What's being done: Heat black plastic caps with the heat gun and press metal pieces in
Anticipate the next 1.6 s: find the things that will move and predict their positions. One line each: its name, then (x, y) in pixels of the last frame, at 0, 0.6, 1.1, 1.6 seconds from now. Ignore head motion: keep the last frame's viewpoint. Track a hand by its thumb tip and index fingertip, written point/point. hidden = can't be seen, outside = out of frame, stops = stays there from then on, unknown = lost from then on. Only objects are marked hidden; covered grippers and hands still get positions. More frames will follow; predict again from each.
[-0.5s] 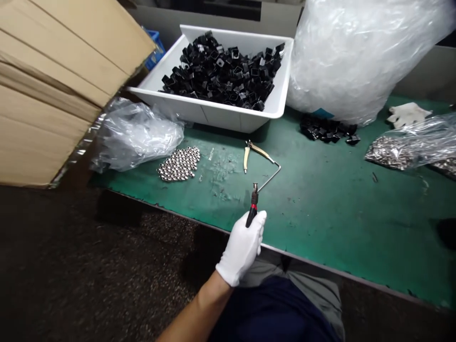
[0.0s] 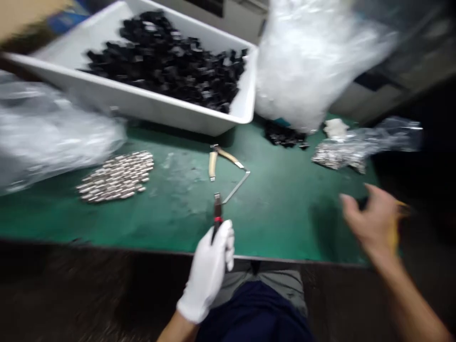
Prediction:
red and black pliers: (217, 219) (225, 216) (252, 242) (261, 247)
cream-handled cutters: (220, 159) (218, 146) (297, 196) (286, 235)
small metal insert: (217, 196) (223, 194) (255, 220) (262, 229)
left hand: (232, 223)/(232, 238) (242, 223)/(237, 235) (263, 248)/(262, 265) (263, 249)/(269, 271)

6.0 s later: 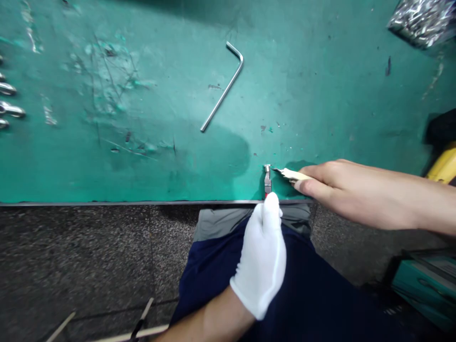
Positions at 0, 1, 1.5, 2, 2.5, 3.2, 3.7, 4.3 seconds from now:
cream-handled cutters: (294, 175) (294, 172) (293, 172) (292, 179) (291, 178) (286, 175) stops
left hand: (274, 193)/(284, 216) (270, 194)/(280, 217) (269, 193)/(280, 217) (262, 194)/(277, 216) (260, 193)/(281, 218) (259, 193)/(283, 219) (257, 197)/(283, 220) (256, 194)/(279, 219)
right hand: (299, 187)/(310, 201) (298, 181)/(304, 194) (295, 184)/(306, 197) (295, 186)/(305, 198) (293, 190)/(297, 178) (290, 186)/(290, 167) (291, 185)/(287, 163) (289, 188)/(286, 163)

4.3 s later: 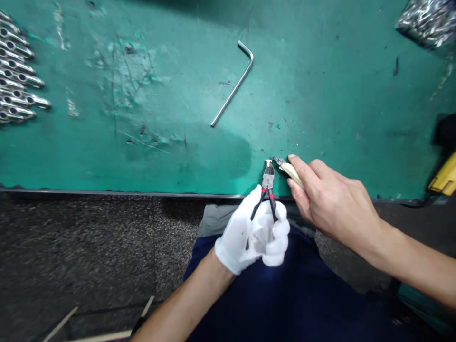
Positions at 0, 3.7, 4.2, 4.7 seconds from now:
red and black pliers: (267, 191) outside outside (61, 124)
cream-handled cutters: (290, 171) hidden hidden (361, 108)
small metal insert: (269, 161) hidden hidden (356, 84)
left hand: (260, 189)/(284, 213) outside unknown

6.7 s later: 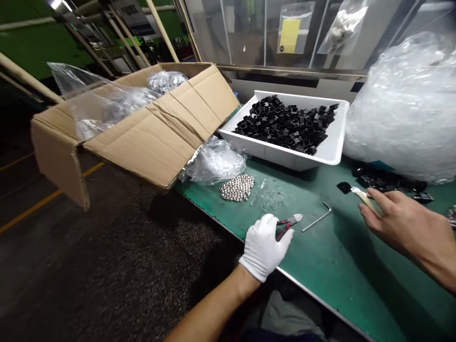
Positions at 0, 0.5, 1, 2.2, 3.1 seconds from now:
red and black pliers: (288, 224) (304, 233) (311, 236) (320, 246) (314, 263)
cream-handled cutters: (368, 200) (350, 238) (353, 249) (364, 239) (350, 271)
black plastic cap: (344, 188) (327, 221) (332, 227) (336, 226) (327, 246)
left hand: (290, 233)/(280, 228) (307, 241)/(293, 233) (316, 245)/(299, 235) (326, 263)/(320, 262) (320, 281)/(313, 274)
right hand: (359, 207)/(367, 191) (351, 247)/(353, 226) (354, 255)/(356, 234) (355, 241)/(352, 236) (348, 279)/(349, 268)

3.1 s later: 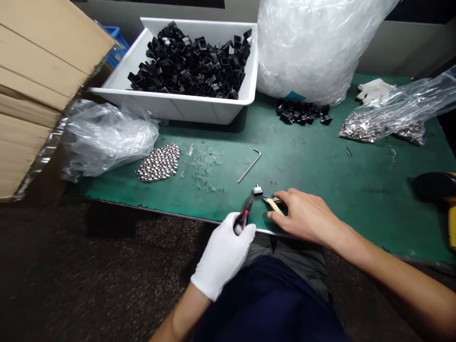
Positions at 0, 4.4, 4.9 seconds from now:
red and black pliers: (246, 212) (225, 180) (225, 181)
cream-handled cutters: (275, 204) (365, 169) (365, 169)
black plastic cap: (257, 192) (231, 173) (232, 173)
small metal insert: (257, 189) (235, 170) (235, 170)
left hand: (250, 224)/(248, 220) (231, 179)/(228, 175) (231, 180)/(229, 175)

